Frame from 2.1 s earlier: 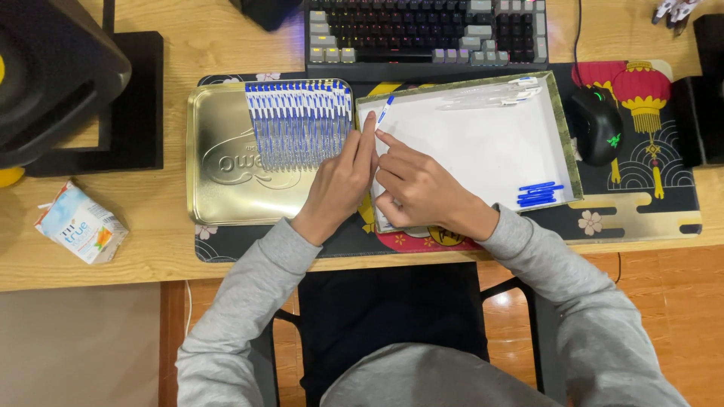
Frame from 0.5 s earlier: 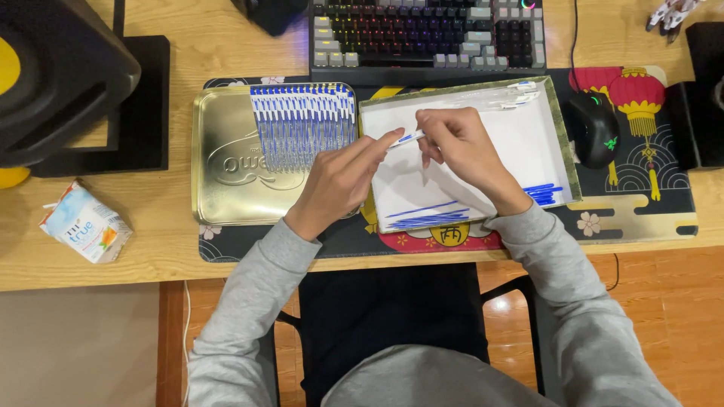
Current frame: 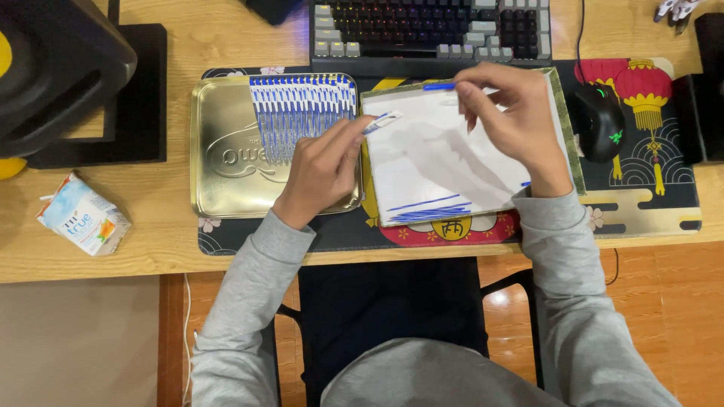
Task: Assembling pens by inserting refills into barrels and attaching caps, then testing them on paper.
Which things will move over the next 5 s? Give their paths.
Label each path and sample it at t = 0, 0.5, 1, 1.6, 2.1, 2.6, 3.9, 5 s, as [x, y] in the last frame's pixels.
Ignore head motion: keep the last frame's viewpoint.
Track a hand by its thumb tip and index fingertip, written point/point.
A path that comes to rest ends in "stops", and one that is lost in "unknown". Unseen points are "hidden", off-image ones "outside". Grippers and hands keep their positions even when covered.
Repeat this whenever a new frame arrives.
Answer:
clear pen barrel with white clip: [371, 127] [354, 116] [375, 128] [386, 145] [382, 145] [384, 140] [383, 137] hidden
blue pen plunger: [443, 86] [430, 130] [535, 171] [544, 167] [552, 163] [539, 182] [543, 171] [543, 171]
blue ink refill: hidden hidden hidden hidden hidden hidden [403, 137] [422, 125]
left hand: [359, 139]/[372, 121] [343, 128]/[355, 106] [363, 141]/[380, 121] [365, 141]/[409, 136] [369, 138]/[406, 133] [380, 139]/[404, 127] [369, 142]/[389, 135] [371, 143]/[387, 133]
right hand: [457, 84]/[451, 93] [435, 135]/[436, 126] [544, 171]/[533, 168] [461, 151]/[450, 123] [541, 170]/[539, 163] [535, 178]/[528, 174] [409, 150]/[406, 136] [451, 120]/[445, 117]

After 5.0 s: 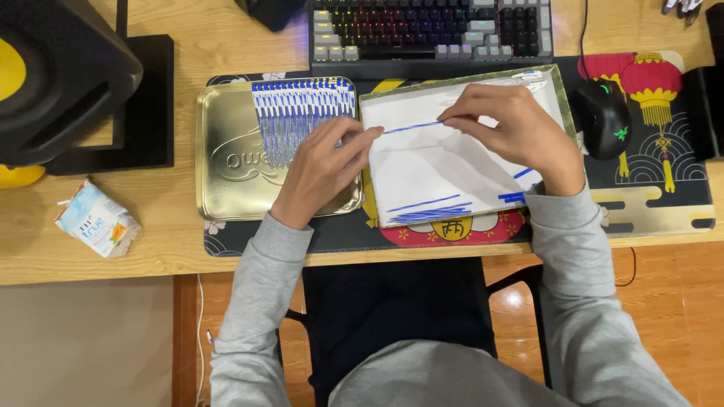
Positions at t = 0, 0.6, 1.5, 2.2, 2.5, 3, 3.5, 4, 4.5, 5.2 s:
clear pen barrel with white clip: hidden hidden [381, 144] [367, 127] [359, 129] [394, 128] [488, 104] [488, 106] [483, 105] [504, 100]
blue ink refill: [414, 127] [416, 196] [426, 211] hidden hidden hidden hidden hidden hidden hidden
left hand: [366, 145]/[382, 135] [361, 138]/[374, 129] [372, 151]/[380, 147] [357, 137]/[365, 130] [359, 136]/[361, 103] [369, 139]/[364, 94] [360, 126]/[363, 99] [370, 130]/[368, 110] [368, 134]/[367, 111] [360, 132]/[365, 113]
right hand: [444, 121]/[438, 118] [424, 205]/[423, 198] [392, 171]/[379, 145] [385, 127]/[395, 135] [374, 127]/[368, 117] [423, 127]/[417, 120] [531, 94]/[537, 81] [515, 108]/[517, 95] [497, 113]/[498, 110] [522, 113]/[522, 98]

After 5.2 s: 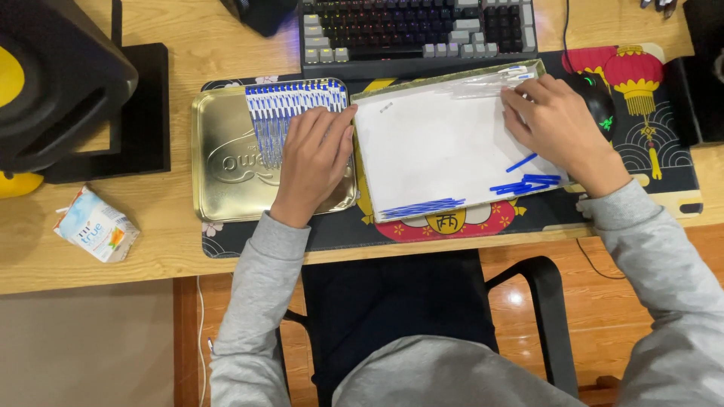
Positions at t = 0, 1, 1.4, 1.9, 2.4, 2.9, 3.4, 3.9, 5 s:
blue pen plunger: [521, 163] [537, 176] hidden hidden hidden hidden hidden hidden hidden
left hand: [350, 129]/[353, 110] [342, 133]/[353, 114] [343, 136]/[353, 115] [322, 129]/[335, 113] [325, 130]/[338, 116] [322, 128]/[331, 120] [312, 121]/[313, 112] [243, 117]/[237, 113] [249, 119]/[239, 115]
right hand: [506, 107]/[506, 92] [525, 181]/[524, 175] [518, 171]/[524, 164] [398, 142]/[391, 127] [378, 136]/[368, 121] [379, 146]/[370, 134] [397, 120]/[382, 105] [403, 123]/[394, 114] [404, 124]/[396, 117]

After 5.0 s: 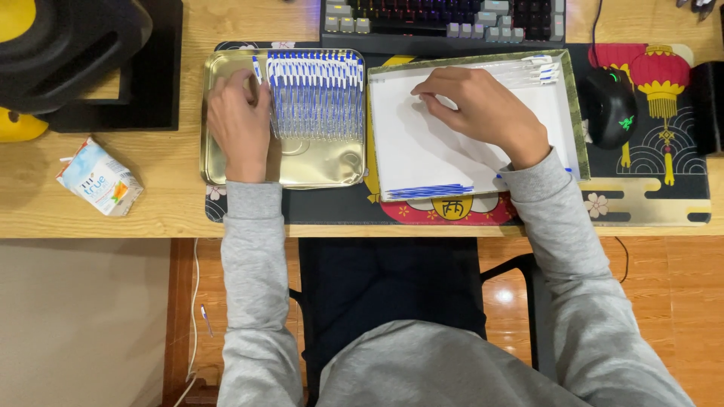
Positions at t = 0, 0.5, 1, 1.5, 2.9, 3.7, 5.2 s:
clear pen barrel with white clip: hidden hidden hidden hidden [342, 69] [387, 78] [384, 95]
blue pen plunger: hidden hidden hidden hidden [361, 35] [406, 52] [533, 132]
left hand: [264, 84]/[254, 78] [267, 84]/[262, 69] [265, 85]/[263, 67] [263, 89]/[263, 64] [342, 81]/[344, 47] [379, 97]/[388, 62] [379, 101]/[392, 87]
right hand: [423, 103]/[416, 95] [422, 103]/[415, 95] [423, 102]/[417, 96] [423, 103]/[417, 97] [411, 109]/[402, 108] [386, 136]/[400, 144] [550, 138]/[541, 124]

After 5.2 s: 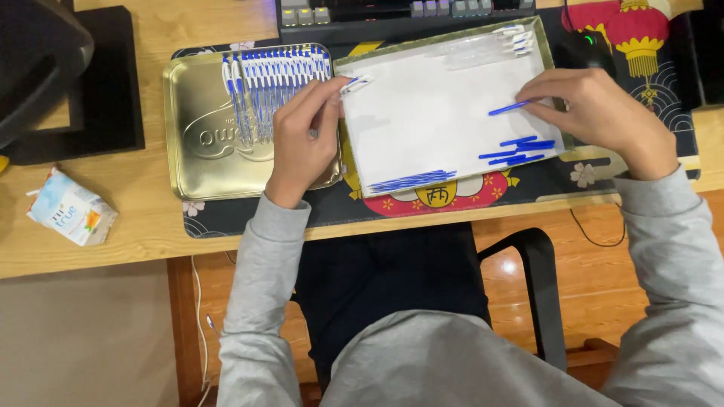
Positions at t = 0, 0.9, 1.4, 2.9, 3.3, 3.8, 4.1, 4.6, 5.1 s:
clear pen barrel with white clip: [343, 90] [341, 92] [344, 92] [346, 95] [352, 99] [357, 103] [354, 101] [354, 101] [346, 105]
blue pen plunger: [508, 109] [518, 138] [522, 139] [520, 139] hidden hidden hidden hidden hidden
bunch of blue pen plungers: [519, 151] [509, 154] [516, 152] [524, 151] [528, 153] [529, 152] [529, 149] [534, 147] [555, 142]
left hand: [338, 97]/[351, 81] [339, 100]/[350, 83] [341, 100]/[352, 83] [343, 100]/[355, 85] [347, 103]/[361, 90] [352, 110]/[367, 94] stops
right hand: [525, 113]/[515, 98] [506, 159]/[495, 147] [518, 159]/[512, 150] [536, 151]/[523, 131] [499, 172]/[498, 165] [508, 169]/[518, 159] [501, 160]/[504, 144] [507, 160]/[510, 145] [396, 107]/[386, 69]

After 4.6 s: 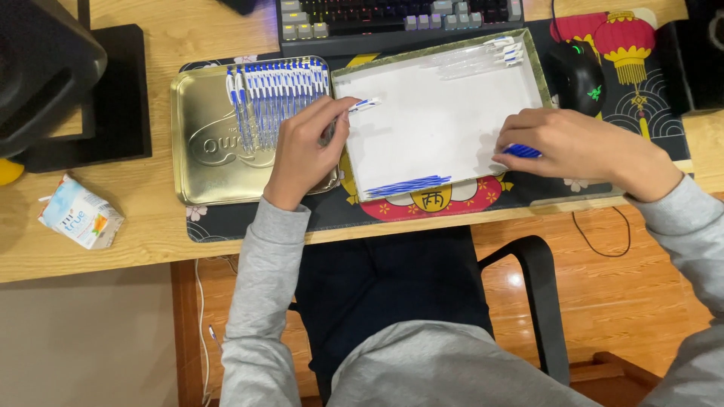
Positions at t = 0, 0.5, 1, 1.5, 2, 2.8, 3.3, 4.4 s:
clear pen barrel with white clip: [350, 109] [343, 113] [340, 112] [333, 94] [328, 88] [334, 90] [324, 105] [310, 98]
blue ink refill: hidden [375, 109] [372, 109] [395, 69] [398, 138] [403, 188] [406, 189] hidden
left hand: [345, 114]/[358, 102] [348, 118]/[360, 104] [338, 113]/[355, 105] [331, 102]/[331, 75] [321, 101]/[326, 69] [324, 105]/[336, 78] [327, 111]/[349, 96] [303, 104]/[326, 87]
right hand: [498, 164]/[501, 150] [389, 114]/[379, 78] [389, 113]/[381, 106] [437, 60]/[432, 65] [430, 124]/[421, 121] [404, 183]/[389, 182] [397, 125]/[385, 105] [384, 174]/[373, 149]

